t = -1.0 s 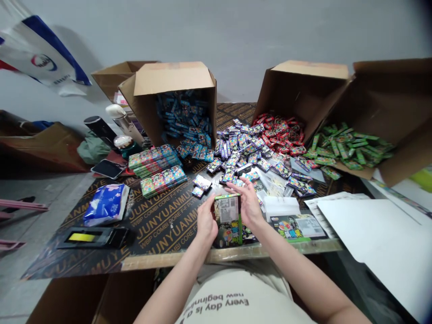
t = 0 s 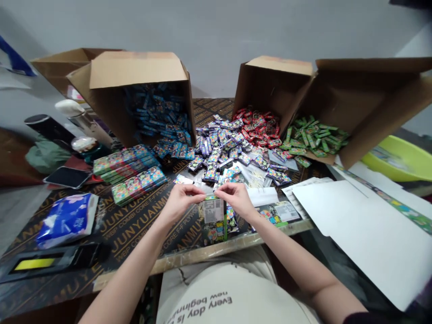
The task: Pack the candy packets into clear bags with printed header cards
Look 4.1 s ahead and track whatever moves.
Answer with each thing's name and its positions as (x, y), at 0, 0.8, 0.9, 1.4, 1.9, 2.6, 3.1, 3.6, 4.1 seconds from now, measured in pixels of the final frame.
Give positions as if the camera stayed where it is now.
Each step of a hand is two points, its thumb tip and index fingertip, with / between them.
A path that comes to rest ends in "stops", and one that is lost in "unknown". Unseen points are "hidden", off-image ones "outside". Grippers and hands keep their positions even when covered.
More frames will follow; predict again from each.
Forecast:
clear bag with printed header card: (214, 219) (219, 217) (219, 217) (219, 216) (215, 217) (210, 224) (195, 217) (189, 219) (208, 210)
left hand: (207, 197)/(207, 196) (208, 199)/(216, 196) (210, 200)/(216, 196) (211, 200)/(216, 196) (209, 201)/(212, 199) (211, 202)/(207, 207) (186, 206)/(178, 196) (205, 238)/(208, 217) (203, 194)/(206, 188)
right hand: (216, 193)/(216, 195) (259, 190)/(258, 190) (258, 190)/(257, 190) (259, 190)/(257, 191) (248, 180)/(249, 182) (210, 197)/(208, 184) (258, 183)/(257, 180) (261, 190)/(261, 191) (266, 187)/(263, 188)

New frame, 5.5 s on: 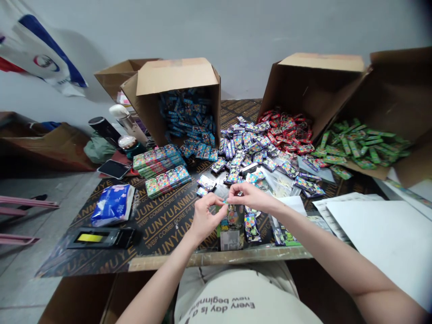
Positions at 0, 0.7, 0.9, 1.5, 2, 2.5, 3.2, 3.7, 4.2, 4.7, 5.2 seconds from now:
clear bag with printed header card: (232, 226) (231, 226) (208, 201) (167, 181) stops
clear bag with printed header card: hidden hidden hidden hidden hidden (271, 164) (226, 222) (223, 233) (214, 233) (219, 239) (223, 227)
left hand: (227, 207)/(225, 211) (227, 235)/(242, 224) (217, 217)/(215, 187) (181, 184)/(171, 169) (175, 184)/(175, 172) (206, 180)/(209, 172) (230, 214)/(237, 205) (232, 220)/(236, 211) (223, 216)/(229, 209) (229, 226)/(232, 217) (224, 214)/(225, 218)
right hand: (226, 202)/(233, 204) (233, 190)/(231, 185) (257, 184)/(263, 178) (262, 183)/(272, 174) (264, 182)/(270, 174) (288, 158)/(286, 160) (231, 202)/(237, 183) (234, 220)/(226, 194) (233, 198)/(239, 183) (228, 220)/(225, 206) unknown

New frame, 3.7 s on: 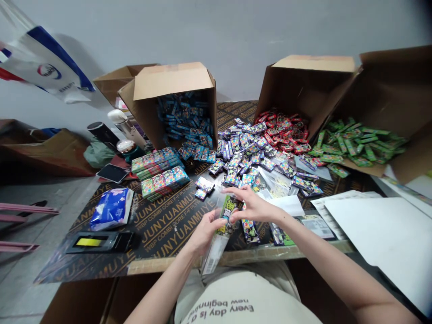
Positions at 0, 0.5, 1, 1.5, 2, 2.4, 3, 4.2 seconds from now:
clear bag with printed header card: (220, 234) (211, 234) (215, 239) (220, 228) (227, 205) (233, 209) (232, 223) (233, 226)
left hand: (228, 220)/(233, 211) (219, 217)/(225, 210) (225, 226)/(229, 217) (221, 215)/(222, 219) (221, 210)/(220, 205) (226, 210)/(227, 200) (222, 201)/(224, 194) (226, 214)/(229, 211)
right hand: (230, 221)/(222, 194) (230, 199)/(235, 183) (225, 220)/(222, 207) unknown

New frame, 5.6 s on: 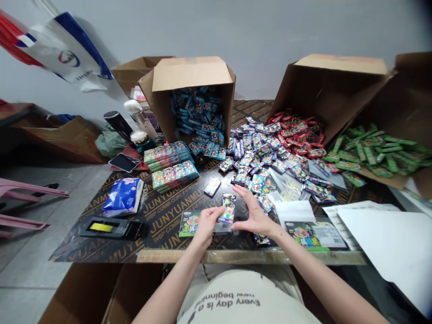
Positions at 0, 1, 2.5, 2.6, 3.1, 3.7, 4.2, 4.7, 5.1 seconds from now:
clear bag with printed header card: (205, 223) (207, 216) (210, 216) (208, 218) (213, 221) (214, 220) (214, 214) (216, 211) (218, 215)
blue candy packet: hidden hidden (224, 185) (227, 201) (237, 205) (236, 218) (243, 207) hidden hidden
left hand: (226, 209)/(229, 216) (216, 230)/(217, 198) (217, 202)/(217, 195) (220, 199)/(223, 202) (236, 209)/(235, 207) (235, 210)/(234, 208) (219, 228)/(220, 199) (221, 222)/(219, 193) (227, 225)/(228, 200)
right hand: (232, 220)/(233, 189) (235, 231)/(238, 199) (229, 171)/(218, 171) (229, 186)/(217, 185) (239, 217)/(238, 191) (239, 233)/(235, 204) (243, 220)/(242, 196) (242, 212)/(244, 191) (277, 161)/(287, 151)

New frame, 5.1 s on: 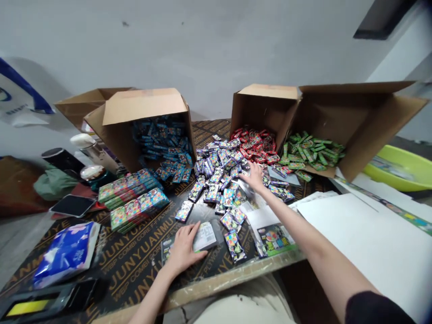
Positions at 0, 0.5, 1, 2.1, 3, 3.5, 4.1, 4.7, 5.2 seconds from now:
red candy packet: hidden (244, 154) (226, 198) (219, 233) hidden hidden hidden hidden hidden
green candy packet: hidden hidden hidden hidden hidden (294, 162) (223, 225) (218, 230) (217, 231)
left hand: (202, 251)/(200, 223) (206, 252)/(202, 224) (211, 222)/(208, 214) (197, 257)/(196, 222) (203, 248)/(200, 226) (202, 247)/(201, 225) (226, 223)/(233, 221) (218, 239)/(216, 218) (215, 228)/(215, 226)
right hand: (241, 174)/(247, 163) (244, 149)/(246, 148) (233, 185)/(227, 191) (222, 252)/(214, 218) (288, 166)/(303, 163) (288, 165)/(304, 157) (234, 241)/(234, 203) (224, 227)/(220, 217) (219, 232)/(215, 210)

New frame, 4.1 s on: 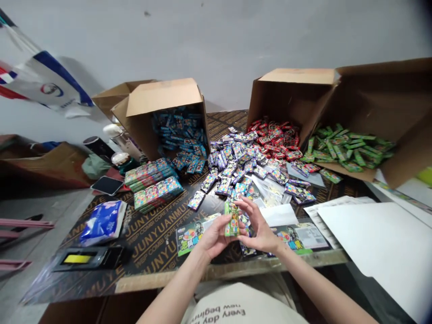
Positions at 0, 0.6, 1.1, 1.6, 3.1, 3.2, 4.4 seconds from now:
clear bag with printed header card: (200, 234) (200, 236) (197, 237) (201, 234) (220, 238) (220, 236) (223, 234)
left hand: (234, 217)/(242, 216) (226, 231)/(225, 211) (223, 220)/(224, 218) (212, 247)/(213, 215) (213, 211)/(211, 209) (214, 212)/(213, 211) (219, 214)/(223, 213)
right hand: (241, 236)/(244, 198) (233, 220)/(228, 210) (226, 225)/(224, 203) (234, 229)/(232, 205) (227, 209)/(227, 205) (228, 209)/(227, 207) (267, 203)/(263, 201)

